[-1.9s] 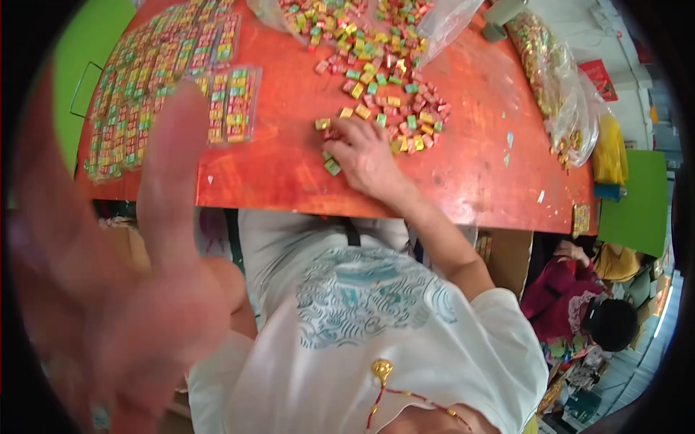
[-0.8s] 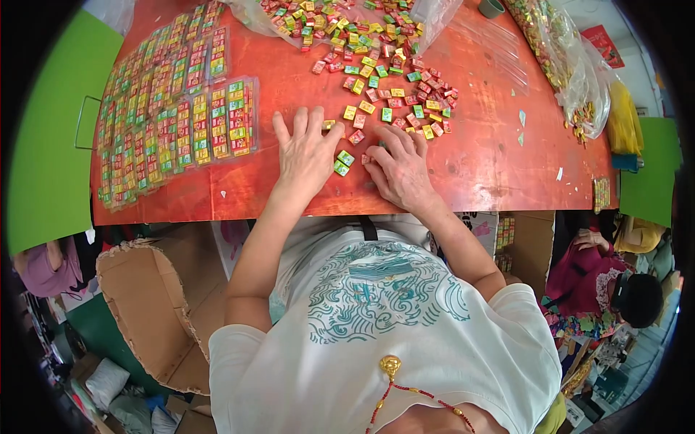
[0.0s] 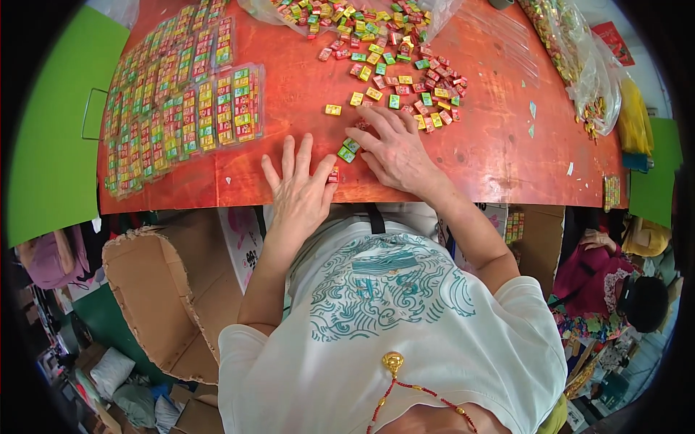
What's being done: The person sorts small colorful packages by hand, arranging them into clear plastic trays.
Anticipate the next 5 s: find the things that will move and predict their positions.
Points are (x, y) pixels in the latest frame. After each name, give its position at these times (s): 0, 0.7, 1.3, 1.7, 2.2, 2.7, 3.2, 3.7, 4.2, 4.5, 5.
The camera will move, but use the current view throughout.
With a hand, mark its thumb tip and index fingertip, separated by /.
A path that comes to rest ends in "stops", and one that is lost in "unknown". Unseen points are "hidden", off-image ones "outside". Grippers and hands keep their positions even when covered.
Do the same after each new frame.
open white plastic bag of candies: (353, 15) (353, 15) (353, 15) (353, 15) (353, 15) (353, 15) (353, 15) (353, 15) (353, 15) (353, 15) outside
green wrapped candy: (352, 144) (371, 142) (371, 140) (371, 140) (371, 140) hidden hidden hidden hidden hidden hidden
yellow wrapped candy: (333, 110) (333, 110) (326, 127) (331, 156) (333, 159) hidden hidden hidden hidden hidden hidden
left hand: (334, 181)/(328, 160) (345, 163)/(336, 145) (325, 134)/(317, 127) (336, 168)/(318, 159) (332, 168)/(326, 145) (372, 151)/(360, 128) (373, 156)/(365, 131) (373, 140)/(369, 119) (374, 151)/(368, 133) (370, 153)/(364, 134) (364, 161)/(360, 141)
right hand: (367, 152)/(358, 132) (381, 150)/(374, 131) (386, 129)/(379, 115) (385, 127)/(374, 112) (388, 138)/(383, 120) (399, 141)/(394, 117) (397, 141)/(394, 122) (391, 136)/(384, 118) (417, 97)/(417, 88) (446, 23)/(449, 4) outside

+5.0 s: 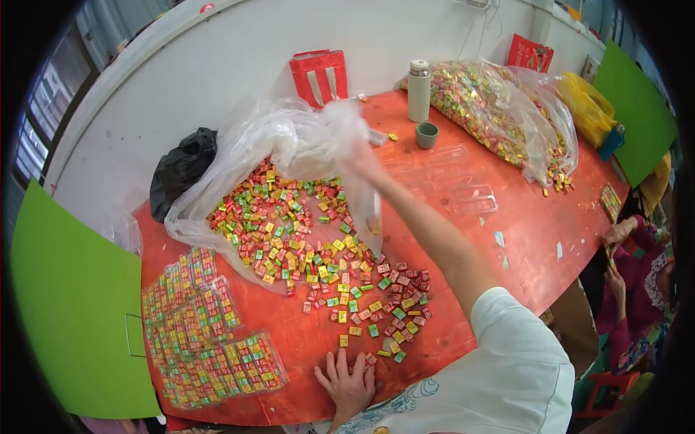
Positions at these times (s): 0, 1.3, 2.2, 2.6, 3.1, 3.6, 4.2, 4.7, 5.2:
stack of clear plastic trays: (376, 137) (424, 183) (461, 297) (461, 297) (461, 297) (487, 290) (511, 302) (470, 288) (469, 287)
open white plastic bag of candies: (282, 190) (280, 210) stops
clear plastic tray: hidden (423, 212) (423, 212) (423, 209) (427, 213) (432, 221) (451, 303) (419, 341) (419, 342)
clear plastic tray: hidden hidden (437, 254) hidden hidden hidden (468, 327) (439, 356) (429, 359)
clear plastic tray: hidden hidden (435, 237) hidden hidden hidden (469, 316) (438, 347) hidden
left hand: (370, 369)/(361, 356) (365, 367)/(355, 355) (422, 281)/(419, 248) (441, 245)/(440, 215) (444, 253)/(442, 219) (454, 257)/(451, 223) (467, 335)/(464, 300) (445, 365)/(432, 333) (388, 398)/(378, 383)
right hand: (339, 165)/(346, 147) (438, 195)/(436, 182) (459, 259)/(457, 240) (427, 329)/(421, 302) (347, 297)/(350, 265) (469, 307)/(465, 287) (505, 315)/(499, 300) (447, 308)/(434, 297) (383, 345)/(375, 332)

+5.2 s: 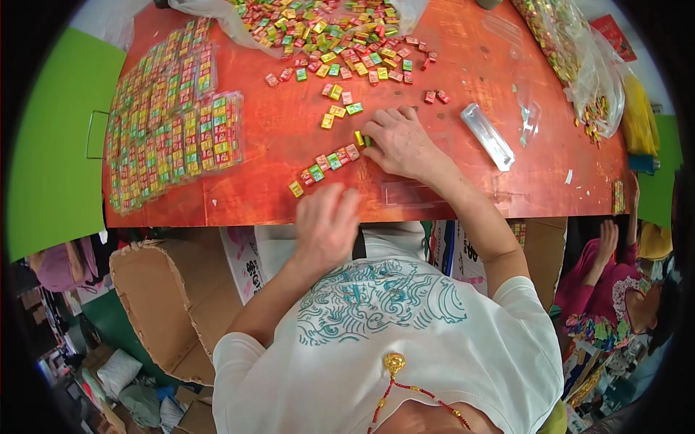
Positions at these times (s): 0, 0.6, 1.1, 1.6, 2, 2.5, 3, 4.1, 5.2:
row of red, green and yellow candies: (323, 168) (326, 165) (324, 166) (344, 163) (419, 147) (413, 142) hidden (407, 139) (407, 139)
clear plastic tray: (419, 156) (426, 147) (426, 147) (426, 147) (426, 147) (413, 144) hidden (421, 142) (421, 142)
left hand: (355, 218)/(353, 188) (314, 198)/(297, 162) (321, 187)/(310, 154) (331, 174)/(332, 154) (400, 150)/(408, 134) (393, 172)/(389, 135) (421, 168)/(413, 128) (387, 208)/(396, 174) (339, 122)/(329, 107)
right hand: (371, 150)/(368, 132) (370, 145)/(356, 127) (353, 169)/(336, 146) (358, 169)/(349, 153) (428, 153)/(423, 134) (438, 145)/(437, 137) (425, 143)/(416, 127) (447, 188)/(447, 171) (359, 116)/(365, 103)

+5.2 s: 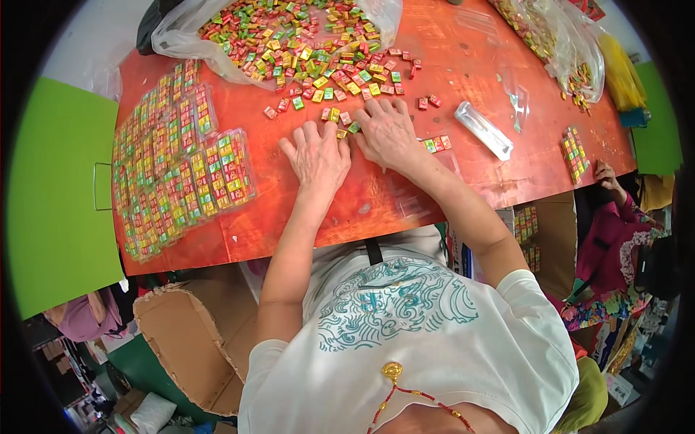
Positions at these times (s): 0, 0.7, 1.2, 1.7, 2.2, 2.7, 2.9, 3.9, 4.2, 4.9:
row of yellow, red and green candies: hidden (329, 150) (336, 151) (326, 150) (338, 150) (322, 151) (322, 151) (322, 151) (314, 155) (314, 155)
left hand: (342, 142)/(330, 129) (319, 156)/(305, 152) (323, 121)/(325, 108) (306, 162)/(299, 147) (347, 162)/(341, 131) (340, 139)/(334, 122) (309, 114)/(301, 100) (302, 129)/(294, 125) (302, 160)/(290, 149) (292, 167)/(283, 153)
right hand: (360, 134)/(363, 120) (353, 155)/(341, 141) (354, 126)/(351, 111) (354, 148)/(349, 134) (357, 113)/(355, 101) (356, 112)/(349, 94) (335, 97)/(328, 81) (358, 136)/(349, 127) (361, 153)/(347, 136) (359, 149)/(344, 135)

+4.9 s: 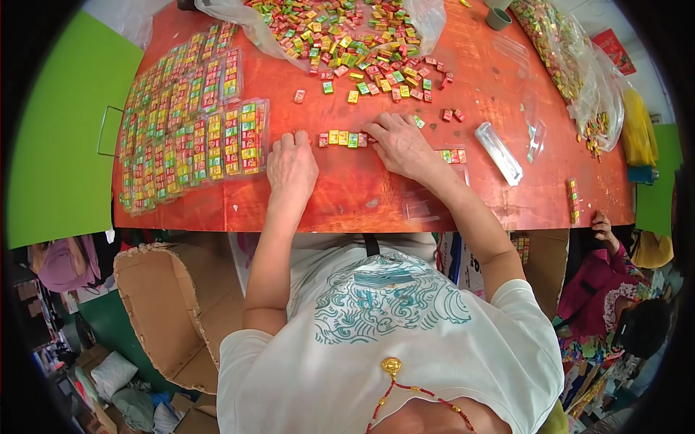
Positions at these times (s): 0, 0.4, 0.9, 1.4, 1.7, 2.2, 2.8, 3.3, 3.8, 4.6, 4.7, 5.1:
row of yellow, red and green candies: (343, 138) (346, 139) (351, 136) (373, 149) (440, 203) (450, 211) (378, 204) (353, 198) (367, 195) (329, 182) stops
clear plastic tray: (428, 208) (428, 208) (428, 208) (428, 208) (428, 208) (434, 210) (372, 202) (356, 196) (368, 191) (331, 177) stops
clear plastic tray: hidden hidden (450, 183) (450, 183) (450, 183) (450, 183) (382, 181) (373, 175) (364, 169) (328, 155) stops
yellow wrapped candy: (392, 151) (392, 151) (392, 151) (392, 151) (392, 151) (392, 151) (392, 151) (392, 151) (392, 151) (389, 145) (382, 147) (354, 164)
red wrapped candy: hidden hidden hidden hidden (319, 156) (319, 156) (319, 156) (361, 173) (404, 192) hidden hidden hidden
left hand: (308, 149)/(301, 134) (317, 151)/(308, 118) (330, 143)/(333, 125) (350, 151)/(351, 137) (413, 204)/(413, 192) (419, 230)/(430, 203) (356, 222)/(364, 199) (323, 202)/(325, 187) (381, 227)/(391, 198) (346, 192)/(342, 169) (335, 194)/(330, 170) (333, 197)/(330, 174)
right hand: (378, 146)/(366, 129) (370, 152)/(363, 126) (357, 140)/(351, 125) (382, 150)/(374, 134) (444, 204)/(436, 184) (458, 219)/(459, 200) (401, 221)/(400, 201) (320, 158)/(320, 145) (403, 200)/(400, 176) (394, 151)/(394, 141) (384, 151)/(388, 143) (361, 169)/(368, 157)

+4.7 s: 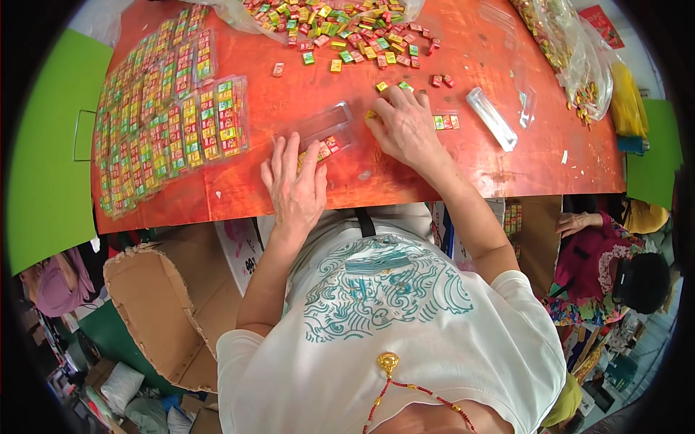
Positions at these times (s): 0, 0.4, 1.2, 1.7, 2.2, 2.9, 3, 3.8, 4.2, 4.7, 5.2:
row of red, green and yellow candies: (443, 122) (443, 122) (443, 122) (443, 122) (423, 120) (324, 163) (313, 164) (300, 175) (319, 167) (305, 173) (293, 178)
row of yellow, red and green candies: (314, 153) (318, 151) (277, 178) (280, 176) (283, 174) (283, 174) (283, 174) hidden hidden hidden hidden
clear plastic tray: (443, 123) (443, 123) (443, 123) (443, 123) (425, 124) (324, 166) (314, 166) (301, 178) (320, 171) (306, 176) (294, 181)
clear plastic tray: (316, 153) (318, 153) (278, 179) (282, 176) (286, 173) (286, 173) (286, 173) hidden hidden hidden hidden
clear plastic tray: (313, 125) (315, 123) (311, 125) (308, 125) (308, 125) (308, 125) (308, 125) (316, 136) (363, 142) stops
yellow wrapped candy: (370, 114) (341, 134) hidden hidden hidden hidden hidden hidden hidden hidden hidden
left hand: (323, 168)/(315, 144) (321, 172)/(316, 148) (345, 149)/(343, 122) (381, 104)/(387, 77) (386, 130)/(392, 106) (273, 186)/(256, 165) (271, 186)/(254, 165) (292, 198)/(279, 167) (323, 163)/(324, 128) (367, 103)/(363, 91) (334, 80)/(329, 65)
right hand: (372, 120)/(376, 111) (349, 140)/(356, 127) (389, 101)/(393, 94) (474, 103)/(480, 86) (435, 138)/(437, 104) (363, 169)/(344, 138) (352, 170)/(332, 141) (331, 158)/(324, 128) (402, 130)/(391, 109) (392, 106)/(397, 96) (409, 94)/(408, 84)

